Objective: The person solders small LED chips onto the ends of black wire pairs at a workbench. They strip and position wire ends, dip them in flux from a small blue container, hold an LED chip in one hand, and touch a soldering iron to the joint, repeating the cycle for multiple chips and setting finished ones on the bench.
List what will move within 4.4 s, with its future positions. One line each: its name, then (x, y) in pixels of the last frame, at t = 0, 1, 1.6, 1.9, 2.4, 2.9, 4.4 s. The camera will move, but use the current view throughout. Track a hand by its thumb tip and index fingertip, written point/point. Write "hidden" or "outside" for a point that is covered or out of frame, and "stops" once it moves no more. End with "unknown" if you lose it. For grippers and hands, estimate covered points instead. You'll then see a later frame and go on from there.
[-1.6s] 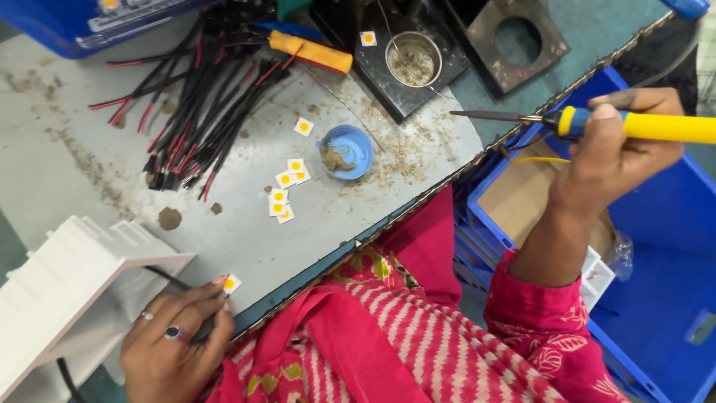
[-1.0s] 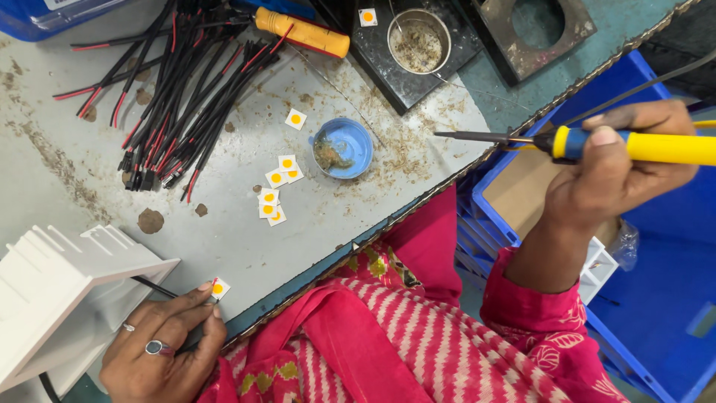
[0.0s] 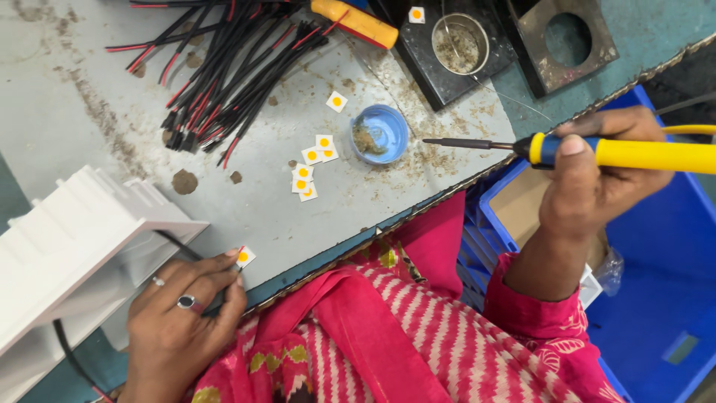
yellow and blue soldering iron: (556, 150) (373, 229) (365, 231) (370, 229) (398, 210) (462, 185) (467, 129)
white three-compartment light housing: (73, 257) (73, 257) (73, 257) (73, 257) (73, 257) (2, 251) (105, 266)
white and yellow LED chip: (244, 257) (262, 236) (262, 237) (263, 236) (257, 233) (149, 147) (241, 169)
black and red wire pair: (181, 246) (185, 227) (183, 227) (183, 227) (182, 227) (52, 175) (193, 189)
black and red wire pair: (72, 356) (72, 356) (72, 356) (72, 356) (72, 356) (72, 356) (135, 258)
left hand: (237, 276)/(232, 275) (254, 267)/(244, 266) (252, 267)/(243, 265) (254, 267)/(244, 269) (247, 261)/(237, 262) (149, 197)/(146, 173) (234, 214)/(234, 202)
right hand: (577, 136)/(574, 138) (367, 231)/(383, 212) (359, 229)/(379, 212) (365, 230)/(387, 211) (395, 211)/(416, 183) (474, 187)/(482, 170) (403, 165)/(463, 121)

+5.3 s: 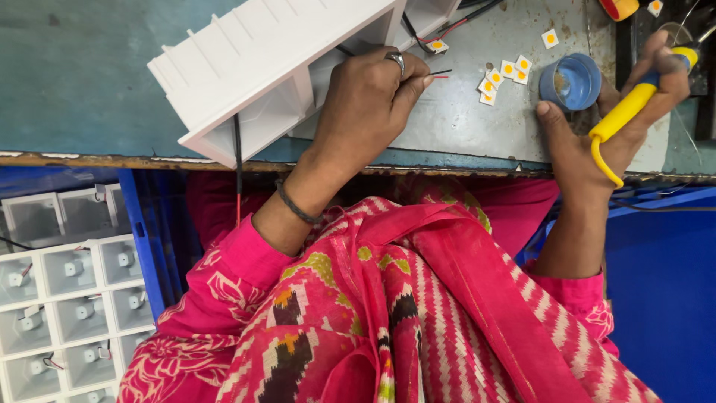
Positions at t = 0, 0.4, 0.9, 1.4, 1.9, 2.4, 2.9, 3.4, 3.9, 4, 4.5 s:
yellow and blue soldering iron: (660, 76) (682, 75) (553, 80) (545, 97) (540, 106) (539, 105) (537, 104) (547, 96) (553, 94) (552, 96) (546, 103)
white three-compartment light housing: (302, 50) (302, 50) (317, 35) stops
small blue flux container: (571, 83) (588, 79) (463, 92) (453, 94) (450, 95) (452, 95) (449, 95) (453, 89) (459, 88) (458, 89) (452, 92)
black and red wire pair: (346, 52) (349, 58) (356, 61) (357, 63) (358, 62) (357, 61) (356, 59) (354, 55) (357, 60) stops
left hand: (427, 78)/(422, 73) (420, 89)/(414, 89) (418, 96)/(413, 96) (419, 102)/(405, 102) (419, 102)/(406, 102) (419, 101)/(407, 102) (418, 98)/(405, 99) (417, 95)/(402, 98) (418, 101)/(404, 102) stops
right hand: (543, 114)/(650, 69) (543, 110)/(665, 64) (436, 124)/(536, 82) (431, 127)/(517, 102) (431, 128)/(515, 110) (431, 128)/(514, 108) (427, 129)/(510, 110) (430, 126)/(527, 96) (432, 127)/(536, 93) (431, 128)/(530, 98) (432, 132)/(519, 108)

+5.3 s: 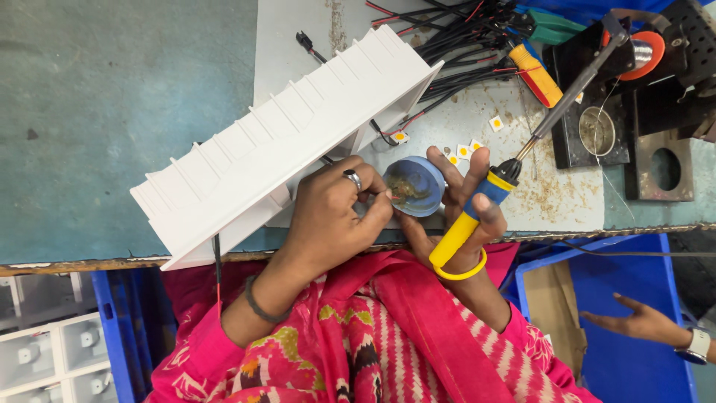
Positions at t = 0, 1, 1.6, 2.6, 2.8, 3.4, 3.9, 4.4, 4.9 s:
yellow and blue soldering iron: (490, 193) (576, 194) (492, 148) (448, 184) (443, 187) (532, 221) (554, 252) (505, 247) (497, 251)
small blue flux container: (413, 186) (540, 189) stops
white and yellow LED chip: hidden hidden (413, 161) (386, 207) (380, 210) stops
black and red wire pair: (328, 160) (324, 158) (322, 168) (328, 189) stops
left hand: (384, 195)/(375, 196) (382, 191)/(373, 187) (374, 205)/(368, 201) (371, 236)/(362, 230) (368, 237)/(355, 236) (364, 229)/(358, 230) stops
right hand: (396, 209)/(469, 202) (484, 189)/(566, 184) (430, 181)/(472, 152) (393, 214)/(431, 193) (385, 217)/(423, 193) (518, 236)/(550, 207) (569, 250)/(567, 241) (503, 242)/(506, 233) (490, 247)/(495, 232)

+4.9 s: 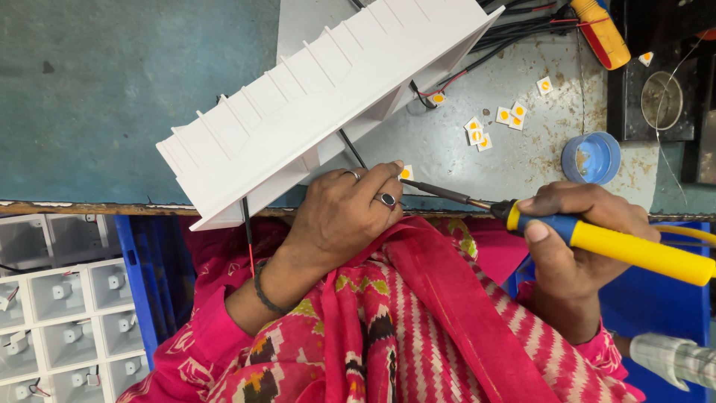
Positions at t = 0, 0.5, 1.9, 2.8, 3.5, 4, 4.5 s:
yellow and blue soldering iron: (538, 223) (578, 231) outside outside (542, 209) (532, 205) (530, 207)
right hand: (532, 218)/(538, 203) (579, 222)/(588, 204) outside outside (540, 197)/(551, 199) (527, 195)/(537, 197) (526, 196)/(535, 199)

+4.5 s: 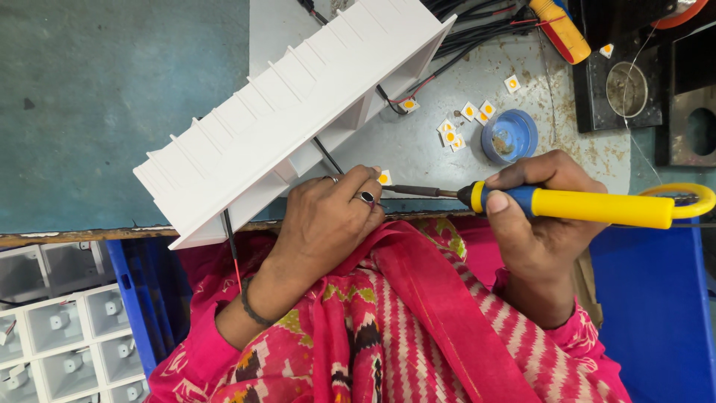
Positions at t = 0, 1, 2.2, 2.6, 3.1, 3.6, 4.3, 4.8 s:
yellow and blue soldering iron: (501, 199) (525, 197) (447, 179) (472, 189) (454, 163) (458, 170) (449, 165) (449, 163)
white and yellow LED chip: (384, 178) (384, 179) (396, 189) (388, 191) (387, 176) stops
black and red wire pair: (329, 156) (329, 156) (338, 127) (338, 138) stops
left hand: (377, 203)/(366, 201) (378, 204)/(366, 200) (387, 178)/(382, 172) (381, 192)/(389, 182) (371, 194)/(385, 185) (377, 198)/(384, 187) (377, 191)/(369, 181) (371, 199)/(366, 191)
right hand: (495, 189)/(506, 191) (520, 186)/(531, 182) (414, 193)/(443, 186) (398, 195)/(456, 194) (393, 182)/(438, 167) (396, 181)/(441, 174) (394, 182)/(436, 171) (395, 181)/(437, 165)

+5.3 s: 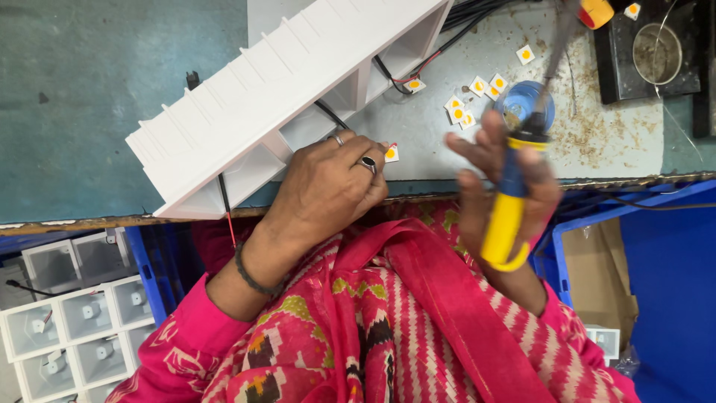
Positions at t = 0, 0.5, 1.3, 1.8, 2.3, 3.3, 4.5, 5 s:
yellow and blue soldering iron: (521, 162) (600, 213) (520, 198) (525, 193) (507, 190) outside outside outside
right hand: (471, 171)/(524, 153) (622, 222)/(627, 186) (511, 189)/(520, 178) (516, 182)/(524, 179) (495, 181)/(506, 175) outside outside outside

